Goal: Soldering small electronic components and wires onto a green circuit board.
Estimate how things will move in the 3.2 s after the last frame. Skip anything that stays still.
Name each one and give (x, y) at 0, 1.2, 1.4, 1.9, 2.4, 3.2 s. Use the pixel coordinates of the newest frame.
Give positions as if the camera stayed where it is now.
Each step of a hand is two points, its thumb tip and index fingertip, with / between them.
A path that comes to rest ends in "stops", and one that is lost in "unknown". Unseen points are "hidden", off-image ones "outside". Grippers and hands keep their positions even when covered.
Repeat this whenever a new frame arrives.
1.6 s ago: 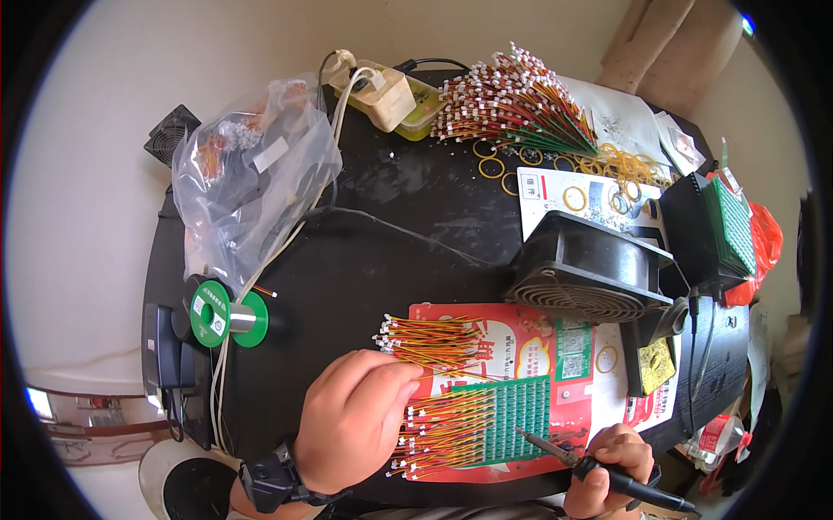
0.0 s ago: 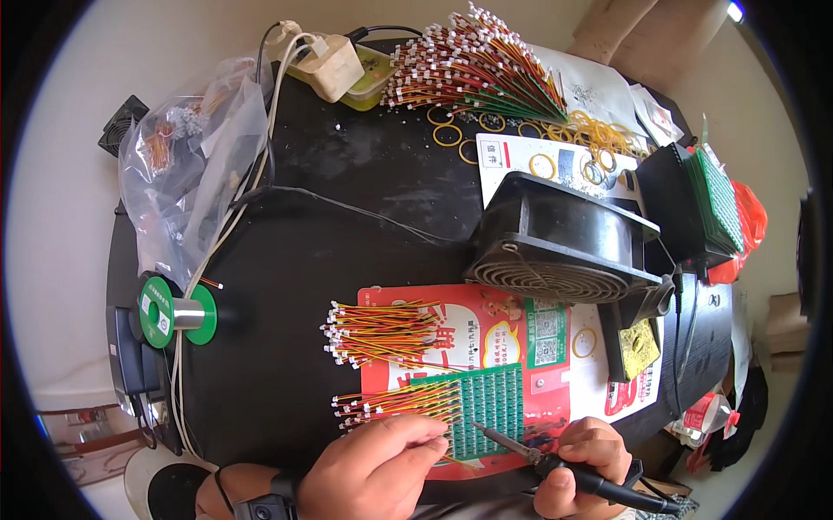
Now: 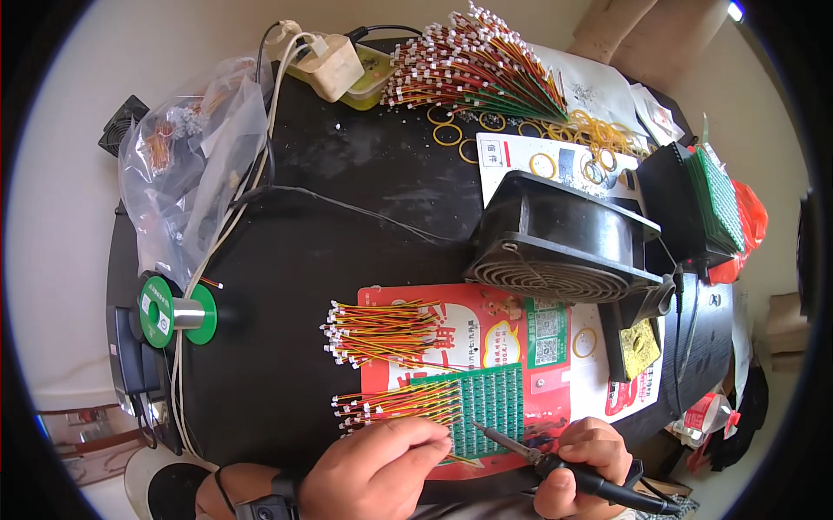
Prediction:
black soldering iron: (573, 474) (555, 474) (553, 473) (551, 472) (565, 475) (563, 475)
red-yellow wire with white connector: (442, 448) (442, 422) (441, 422) (442, 422) (441, 416) hidden
left hand: (430, 456)/(442, 451) (438, 447)/(454, 431) (439, 447)/(453, 432) (434, 446)/(452, 430) (429, 446)/(450, 428) (440, 453)/(452, 443)
right hand: (555, 472)/(570, 449) (537, 477)/(555, 452) (535, 478)/(554, 453) (531, 479)/(553, 454) (551, 480)/(570, 451) (544, 481)/(569, 453)

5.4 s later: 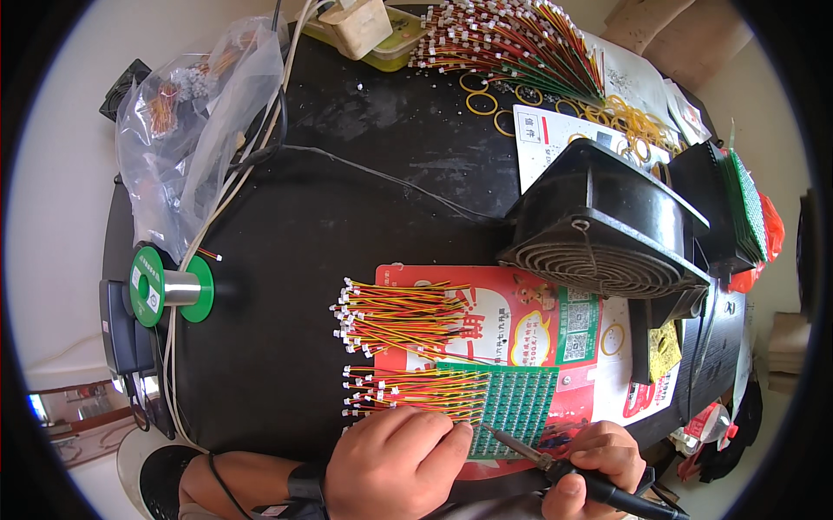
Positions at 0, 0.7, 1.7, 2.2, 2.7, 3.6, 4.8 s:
black soldering iron: (577, 478) hidden (594, 481) (593, 481) (594, 482) (590, 482) (573, 482)
red-yellow wire with white connector: hidden hidden hidden (394, 318) (393, 334) (425, 431) (458, 424)
left hand: (447, 445)/(461, 429) (446, 445)/(461, 431) (359, 384)/(368, 373) (363, 342)/(375, 322) (344, 347)/(353, 335) (431, 431)/(437, 427) (446, 448)/(457, 436)

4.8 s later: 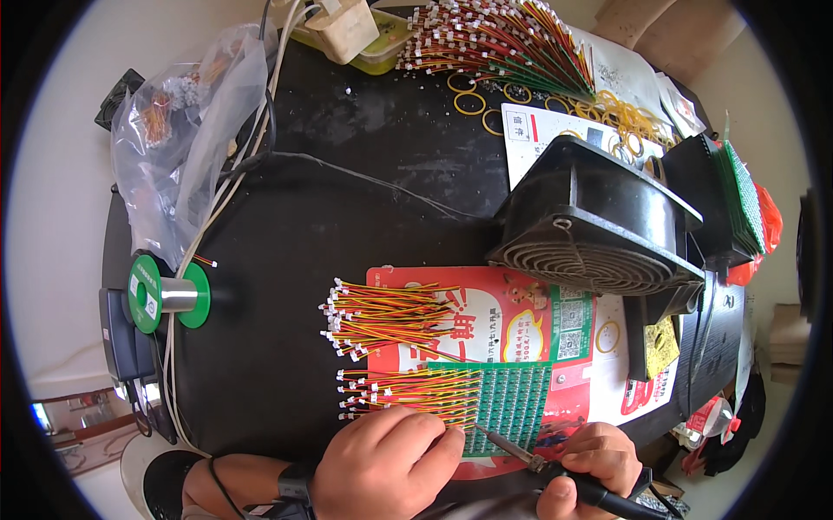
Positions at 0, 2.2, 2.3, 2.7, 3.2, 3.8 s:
black soldering iron: (569, 481) (571, 482) (571, 482) (568, 482) (573, 485) (588, 484)
right hand: (547, 484)/(573, 459) (552, 483)/(574, 460) (551, 483)/(574, 460) (548, 488)/(573, 462) (550, 488)/(573, 464) (579, 487)/(596, 457)

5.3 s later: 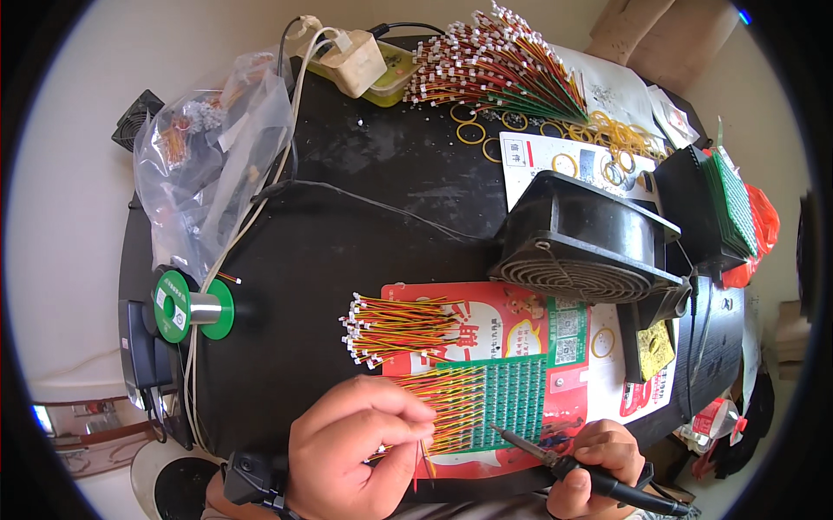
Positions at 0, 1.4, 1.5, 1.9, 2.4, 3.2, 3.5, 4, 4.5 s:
red-yellow wire with white connector: (420, 448) (471, 440) (469, 437) (465, 427) stops
left hand: (423, 430)/(417, 430) (470, 462)/(478, 447) (462, 457)/(471, 444) (456, 445)/(461, 443) (457, 451)/(467, 435) stops
right hand: (572, 477)/(589, 451) (566, 476)/(581, 452) (564, 475)/(579, 452) (558, 475)/(576, 454) (553, 474)/(571, 454) (560, 476)/(578, 456) (556, 476)/(575, 455) (571, 485)/(587, 461) (558, 473)/(574, 455)

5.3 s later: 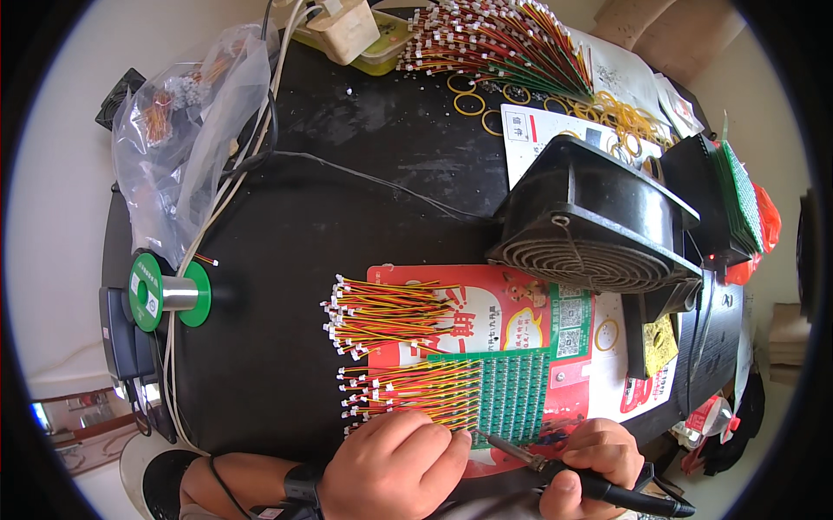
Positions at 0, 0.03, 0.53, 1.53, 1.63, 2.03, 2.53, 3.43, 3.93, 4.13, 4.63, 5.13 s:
black soldering iron: (574, 478) (574, 478) (588, 481) (592, 480) (592, 479) (591, 481) (594, 481) (599, 473) (596, 471) (591, 473) (576, 475) (570, 472)
green circuit board panel: (489, 400) (489, 400) (488, 391) (484, 381) stops
red-yellow wire with white connector: hidden hidden hidden (374, 329) (371, 327) (397, 347) (439, 420) (469, 449) (466, 425) (465, 423) (457, 420) (458, 418)
left hand: (449, 454)/(462, 436) (449, 454)/(462, 436) (448, 443)/(467, 430) (314, 330)/(315, 327) (312, 334)/(313, 328) (354, 356)/(359, 339) (416, 405)/(427, 394) (461, 452)/(465, 445) (455, 447)/(465, 435) (452, 448)/(464, 431) (446, 440)/(457, 430) (449, 439)/(462, 430)
right hand: (558, 476)/(575, 456) (558, 476)/(574, 456) (578, 481)/(595, 457) (581, 479)/(594, 451) (579, 479)/(592, 452) (580, 481)/(594, 454) (582, 483)/(595, 454) (591, 473)/(605, 443) (587, 473)/(601, 443) (582, 474)/(596, 444) (555, 483)/(587, 450) (550, 477)/(572, 453)

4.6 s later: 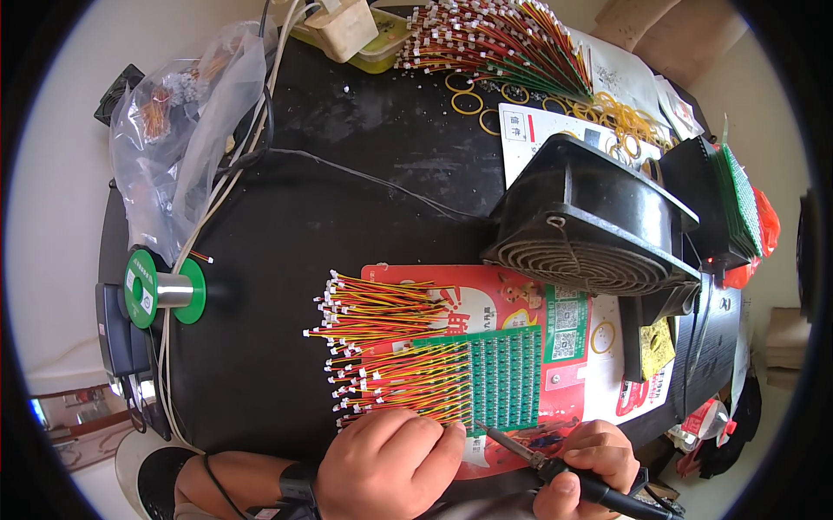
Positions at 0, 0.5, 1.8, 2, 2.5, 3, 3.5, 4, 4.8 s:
black soldering iron: (570, 478) (564, 475) (564, 476) (573, 479) (570, 477) (566, 476) (580, 478) stops
red-yellow wire with white connector: hidden hidden hidden hidden hidden hidden hidden (374, 338) (341, 342)
left hand: (440, 441)/(452, 431) (444, 440)/(457, 432) (442, 459)/(451, 435) (447, 448)/(456, 433) (446, 444)/(454, 429) (442, 447)/(455, 429) (442, 447)/(454, 428) (307, 356)/(316, 330) (289, 342)/(287, 317)
right hand: (549, 486)/(582, 453) (544, 480)/(566, 456) (548, 479)/(570, 455) (553, 484)/(575, 458) (555, 477)/(574, 455) (549, 481)/(569, 454) (569, 482)/(585, 456) stops

